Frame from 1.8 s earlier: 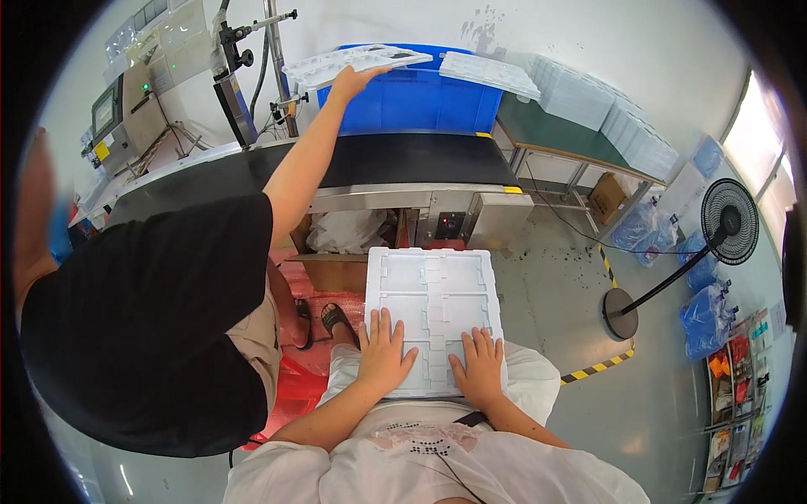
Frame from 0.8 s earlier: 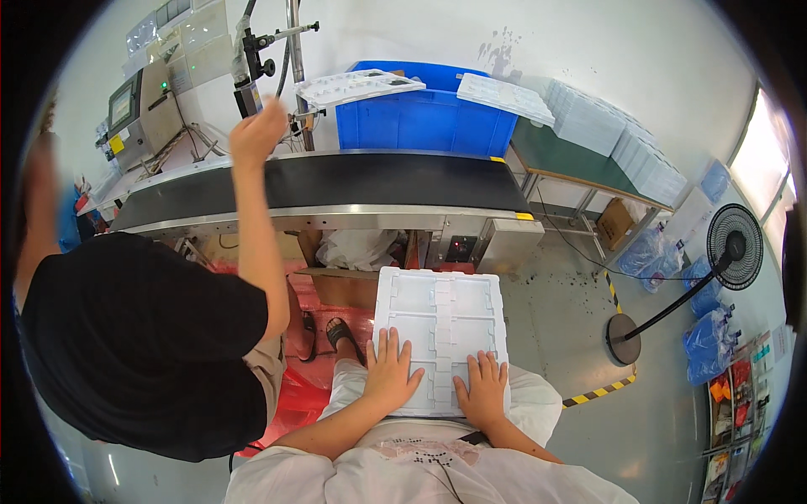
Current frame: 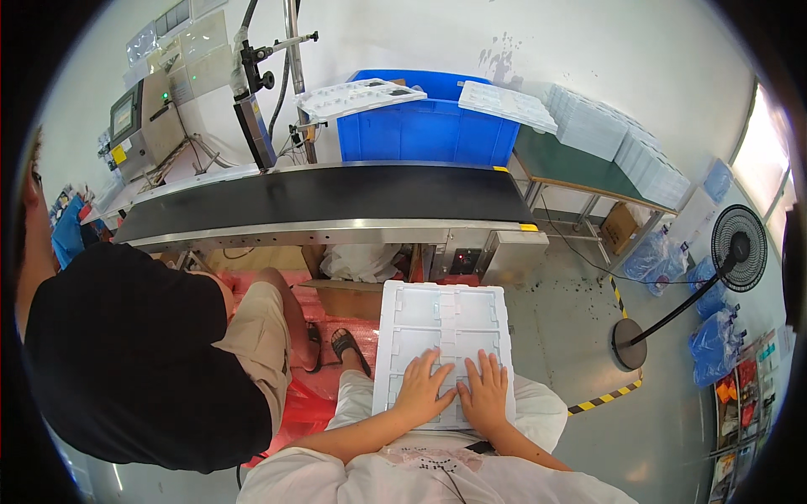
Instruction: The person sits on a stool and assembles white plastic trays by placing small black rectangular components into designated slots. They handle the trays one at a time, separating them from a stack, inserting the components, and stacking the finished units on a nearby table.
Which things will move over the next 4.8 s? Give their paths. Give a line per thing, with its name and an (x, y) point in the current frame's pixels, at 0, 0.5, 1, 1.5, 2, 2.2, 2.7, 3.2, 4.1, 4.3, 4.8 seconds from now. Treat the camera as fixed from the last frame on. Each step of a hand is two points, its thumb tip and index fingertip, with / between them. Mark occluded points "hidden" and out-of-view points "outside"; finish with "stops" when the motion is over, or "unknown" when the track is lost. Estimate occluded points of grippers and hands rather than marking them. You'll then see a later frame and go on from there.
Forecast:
right hand: (462, 385)/(470, 365) (456, 388)/(466, 367) (455, 387)/(466, 366) (453, 388)/(463, 367) (454, 389)/(465, 368) (454, 388)/(464, 368) (454, 388)/(465, 368) (455, 388)/(466, 367) (454, 389)/(465, 369) (454, 389)/(465, 368) (499, 215)/(508, 204)

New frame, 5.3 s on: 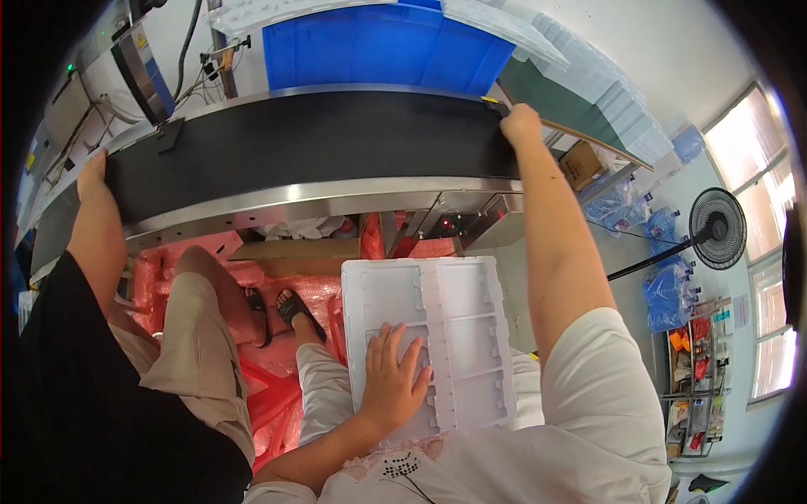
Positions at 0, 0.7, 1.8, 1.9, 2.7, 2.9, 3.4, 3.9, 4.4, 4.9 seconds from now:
bunch of black components: hidden hidden (389, 95) (397, 96) (474, 105) (419, 72) (411, 89) (258, 79) (334, 94) (253, 92)
black rectangular component: (501, 111) (359, 144) hidden hidden hidden hidden hidden hidden hidden hidden
black rectangular component: (170, 136) (170, 136) (359, 105) (364, 103) hidden hidden hidden hidden hidden hidden
black rectangular component: hidden (237, 113) (237, 113) (237, 113) (237, 113) (237, 113) (418, 112) hidden hidden hidden
black rectangular component: hidden hidden hidden hidden (160, 140) (160, 140) (160, 140) (262, 111) hidden hidden
black rectangular component: hidden hidden hidden hidden hidden hidden (123, 159) (123, 159) (123, 159) (247, 110)
left hand: (430, 372)/(423, 341) (431, 354)/(429, 325) (441, 362)/(438, 331) (441, 361)/(437, 330) (437, 364)/(435, 332) (436, 364)/(433, 332) (440, 364)/(437, 332) stops
right hand: (508, 120)/(514, 117) (381, 135)/(386, 121) (396, 115)/(404, 96) (401, 115)/(411, 97) (477, 127)/(482, 107) (420, 99)/(430, 78) (417, 112)/(414, 89) (266, 113)/(277, 91) (345, 115)/(346, 91) (264, 115)/(268, 90)

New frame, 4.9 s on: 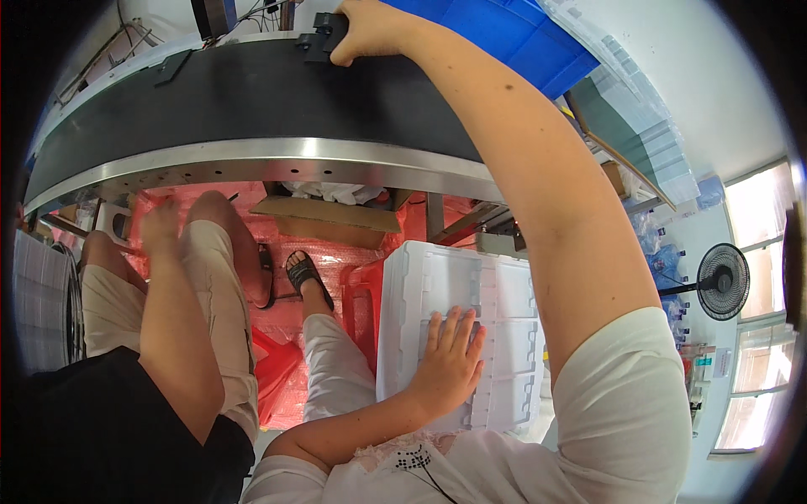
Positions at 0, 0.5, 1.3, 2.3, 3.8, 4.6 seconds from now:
white six-slot plastic tray: (598, 49) (598, 49) (598, 49) (598, 49) (601, 57) (718, 101)
bunch of black components: (333, 29) (360, 32) (316, 43) (519, 354) (478, 367) (490, 334)
left hand: (482, 365)/(484, 331) (484, 366)/(486, 329) (489, 365)/(487, 324) (548, 11)/outside (568, 8)/(571, 4) (690, 75)/(715, 71)
right hand: (342, 57)/(349, 32) (374, 64)/(376, 46) (336, 68)/(335, 47) (513, 382)/(522, 326) (475, 397)/(479, 335) (485, 361)/(488, 315)

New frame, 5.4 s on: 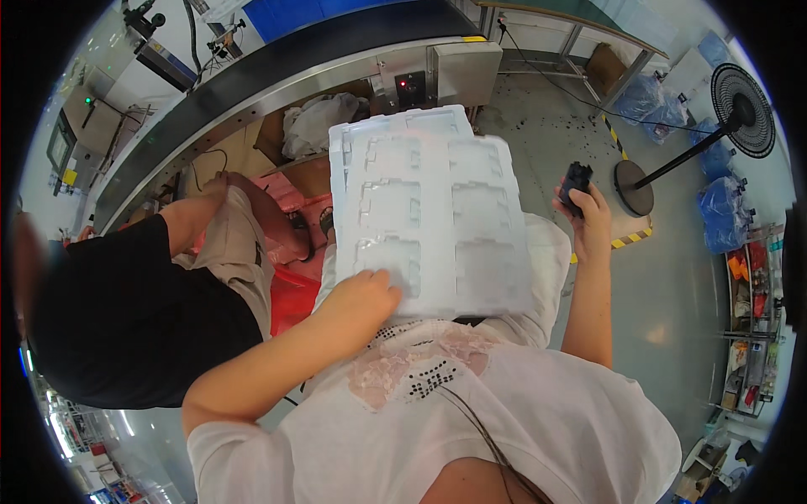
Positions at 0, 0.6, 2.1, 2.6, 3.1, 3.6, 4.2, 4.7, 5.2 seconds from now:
white six-slot plastic tray: (435, 227) (436, 198) stops
bunch of black components: (576, 188) (407, 200) (392, 232) (387, 230) (387, 241) (372, 249) (423, 271) (408, 264) hidden
black rectangular component: hidden hidden (423, 128) (459, 138) stops
black rectangular component: hidden hidden hidden hidden (381, 224) (387, 190) (392, 197) stops
black rectangular component: hidden hidden hidden hidden hidden hidden (453, 203) (469, 188) (469, 188)
black rectangular component: hidden hidden hidden hidden hidden hidden hidden (416, 242) (487, 250)
black rectangular component: hidden hidden hidden hidden hidden hidden hidden (397, 269) (399, 247)
left hand: (381, 317)/(384, 303) (426, 209)/(415, 169) (385, 203)/(412, 204) (377, 201)/(405, 201) (365, 211)/(393, 209) (360, 221)/(382, 221) (428, 238)/(448, 252) (399, 234)/(421, 237) (403, 239)/(394, 213)
right hand: (576, 190)/(570, 178) (411, 170)/(398, 209) (445, 152)/(429, 115) (460, 189)/(463, 156) (403, 256)/(386, 204) (395, 237)/(402, 186) (473, 216)/(478, 195) (435, 248)/(443, 235) (505, 263)/(518, 241)

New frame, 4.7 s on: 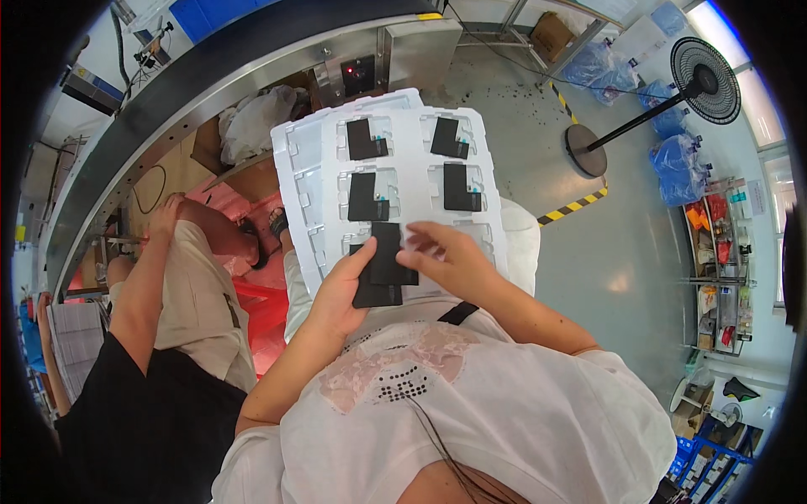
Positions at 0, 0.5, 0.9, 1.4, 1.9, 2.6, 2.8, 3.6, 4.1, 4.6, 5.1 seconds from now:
white six-slot plastic tray: (412, 198) (412, 198) (406, 200) (392, 206) (391, 209) (391, 209) (391, 209) (395, 209) (392, 206) (386, 204) (275, 223)
black rectangular component: (448, 139) (448, 139) (448, 139) (448, 139) (418, 132) (422, 136) (422, 136) (425, 147) (417, 137) stops
black rectangular component: (459, 188) (459, 188) (459, 188) (459, 188) (459, 188) (429, 194) (437, 198) (430, 195) stops
black rectangular component: (391, 253) (467, 250) (452, 261) stops
black rectangular component: (375, 285) (371, 258) (363, 282) stops
left hand: (366, 241)/(389, 239) (371, 245)/(356, 217) (360, 256)/(322, 213) (361, 236)/(331, 199) (363, 234)/(335, 202) (359, 178)/(342, 152) (361, 170)/(344, 143) (422, 134)/(407, 114) (404, 158)/(393, 125) (341, 272)/(311, 245) (197, 317)/(203, 289)
right hand: (408, 252)/(413, 235) (480, 254)/(490, 230) (482, 233)/(488, 218) (475, 227)/(489, 207) (414, 152)/(412, 125) (409, 184)/(424, 158) (427, 178)/(439, 166) (462, 196)/(462, 200) (457, 197)/(468, 188) (455, 192)/(467, 189) (356, 160)/(342, 159)

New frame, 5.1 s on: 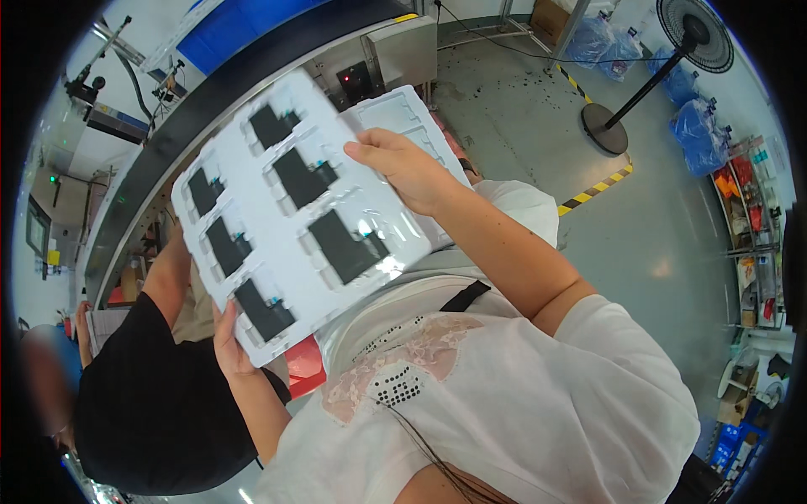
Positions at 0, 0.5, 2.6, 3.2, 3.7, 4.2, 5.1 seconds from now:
stack of white plastic trays: (410, 145) (381, 176) (444, 234) (635, 204) (671, 223) (621, 71) outside
white six-slot plastic tray: (290, 214) (204, 225) (151, 274) stops
left hand: (225, 302)/(231, 279) (193, 332)/(188, 302) (328, 246)/(344, 246) (554, 174)/(565, 190) (601, 166)/(606, 179) (557, 38)/(562, 50) outside
right hand: (347, 147)/(340, 151) (435, 187)/(451, 171) (518, 196)/(504, 201) (684, 221)/(671, 220) (721, 254)/(709, 251) (674, 96)/(663, 100) (579, 5)/(572, 13)

